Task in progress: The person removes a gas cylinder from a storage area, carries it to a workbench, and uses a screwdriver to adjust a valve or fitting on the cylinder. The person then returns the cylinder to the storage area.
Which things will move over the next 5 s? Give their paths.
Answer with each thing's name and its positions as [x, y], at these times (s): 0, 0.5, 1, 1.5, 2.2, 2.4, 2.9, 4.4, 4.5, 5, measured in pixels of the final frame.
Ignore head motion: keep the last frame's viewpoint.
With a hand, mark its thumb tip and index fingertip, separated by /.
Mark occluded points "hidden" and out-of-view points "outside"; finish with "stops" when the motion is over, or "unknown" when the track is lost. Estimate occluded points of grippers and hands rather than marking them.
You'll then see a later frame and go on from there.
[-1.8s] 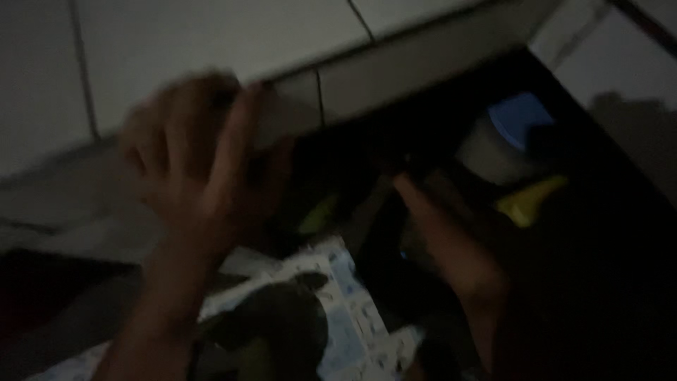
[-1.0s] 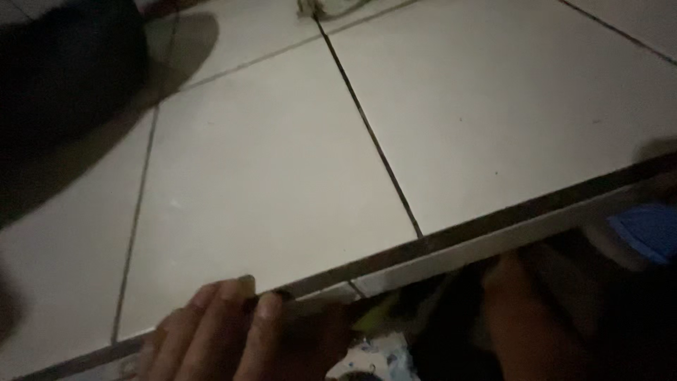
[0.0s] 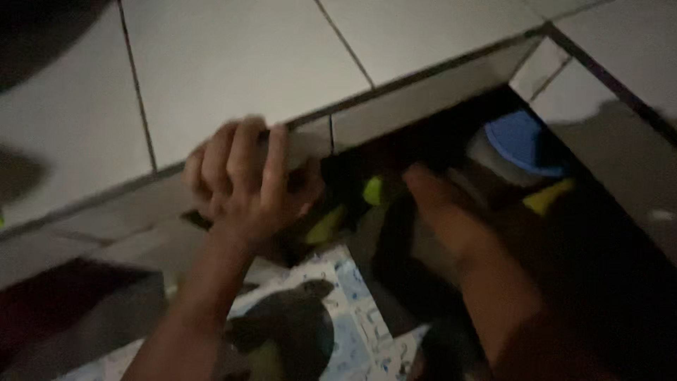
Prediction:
bright green gas cylinder: [385, 193] [390, 234] [383, 273] [386, 280] [386, 280] [388, 265] [385, 291] [385, 370] outside outside
red plastic bag: hidden [408, 197] [391, 236] [394, 226] [346, 239] [318, 272] [331, 294] [320, 332] stops
left hand: [301, 166]/[278, 132] [302, 158]/[283, 116] [357, 269]/[349, 239] [347, 297]/[341, 274] [351, 281]/[327, 252] [326, 308]/[315, 276] [327, 341]/[315, 315] outside/[378, 359] outside/[379, 367] outside
right hand: [372, 137]/[376, 135] [365, 218]/[371, 213] [373, 275]/[381, 253] [406, 207]/[410, 211] [381, 244]/[379, 231] [420, 226]/[432, 216] [427, 264]/[413, 265] [435, 370]/[410, 367] [437, 374]/[411, 369] outside

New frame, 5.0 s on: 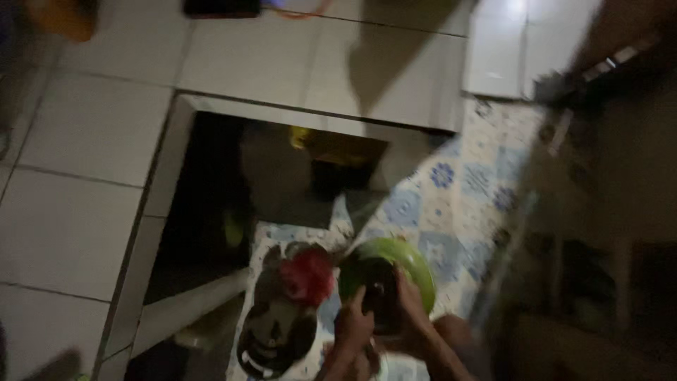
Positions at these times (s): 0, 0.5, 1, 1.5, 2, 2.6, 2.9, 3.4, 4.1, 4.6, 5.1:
bright green gas cylinder: [387, 284] [531, 276] [618, 175] outside outside outside outside outside outside outside outside
left hand: [373, 311]/[364, 291] [490, 300]/[467, 267] [582, 194]/[556, 176] [656, 20]/[637, 24] outside outside outside outside outside outside outside
right hand: [401, 264]/[390, 278] [573, 255]/[518, 274] [673, 162]/[604, 184] outside outside outside outside outside outside outside outside

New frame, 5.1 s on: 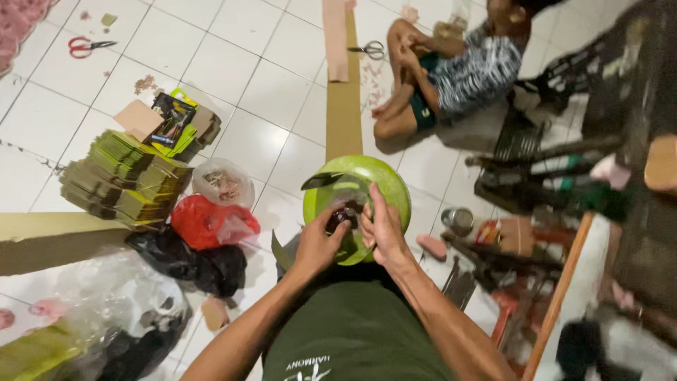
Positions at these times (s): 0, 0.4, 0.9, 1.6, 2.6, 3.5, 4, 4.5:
bright green gas cylinder: [357, 205] [290, 59] outside outside outside outside outside outside
small dark valve cap: [342, 218] [284, 73] outside outside outside outside hidden hidden
left hand: [349, 223]/[343, 207] [294, 79]/[288, 75] outside outside outside outside outside outside
right hand: [376, 188]/[370, 216] [296, 28]/[305, 55] outside outside outside outside outside outside

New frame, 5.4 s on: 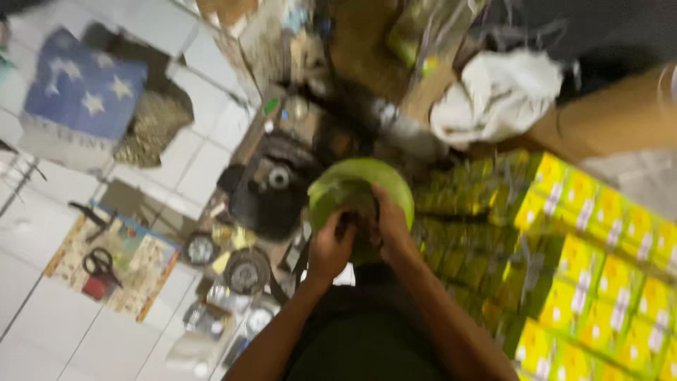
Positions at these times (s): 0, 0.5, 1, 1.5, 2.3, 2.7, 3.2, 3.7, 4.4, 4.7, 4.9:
bright green gas cylinder: [361, 204] [366, 167] [372, 118] [366, 85] outside outside [363, 2] [361, 4] outside stops
small dark valve cap: hidden hidden hidden hidden [366, 58] [373, 50] [367, 124] [365, 141] [355, 65] hidden hidden
left hand: [353, 229]/[348, 209] [362, 181]/[353, 168] [373, 135]/[362, 130] [376, 92]/[366, 92] [386, 14]/[376, 15] [388, 8]/[377, 9] [376, 96]/[365, 97] [371, 116]/[362, 118] [368, 22]/[350, 23] outside outside
right hand: [379, 186]/[378, 215] [368, 139]/[368, 162] [371, 102]/[367, 118] [377, 72]/[374, 84] outside outside outside outside outside outside outside

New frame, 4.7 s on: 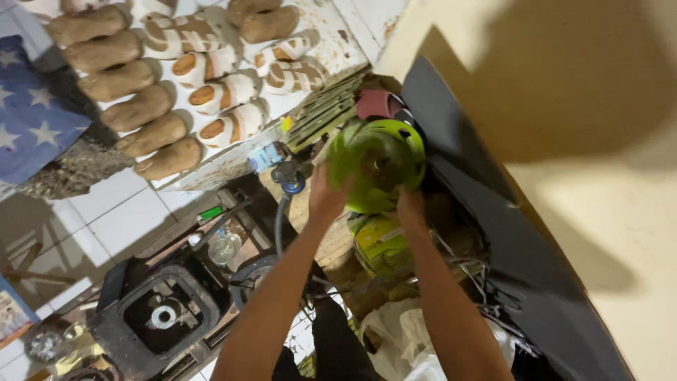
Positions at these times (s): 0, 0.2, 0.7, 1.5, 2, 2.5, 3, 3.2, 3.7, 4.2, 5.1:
bright green gas cylinder: [377, 166] [374, 167] [369, 169] [363, 168] [365, 164] [363, 164] [364, 167] [364, 167] [364, 167] hidden hidden
left hand: [358, 170]/[333, 146] [374, 137]/[359, 119] [366, 152]/[357, 144] [353, 236]/[350, 225] [316, 307]/[311, 299] [321, 293]/[324, 286] [301, 298]/[297, 290] [289, 305]/[285, 297] [223, 347]/[223, 341] outside outside
right hand: [394, 173]/[392, 178] [394, 172]/[388, 177] [396, 174]/[390, 178] [389, 165]/[388, 166] [384, 167]/[379, 170] [384, 168]/[378, 169] [372, 164]/[377, 153] [348, 164]/[357, 160] [221, 328]/[238, 327] outside outside

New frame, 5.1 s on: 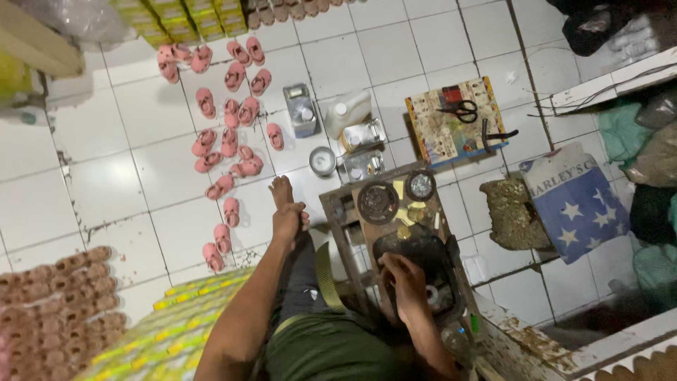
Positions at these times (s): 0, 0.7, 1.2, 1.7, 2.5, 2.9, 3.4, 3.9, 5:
left hand: [301, 204]/[307, 205] [243, 70]/[245, 77] outside outside outside outside outside outside outside
right hand: [387, 255]/[380, 263] [320, 56]/[316, 62] outside outside outside outside outside outside outside

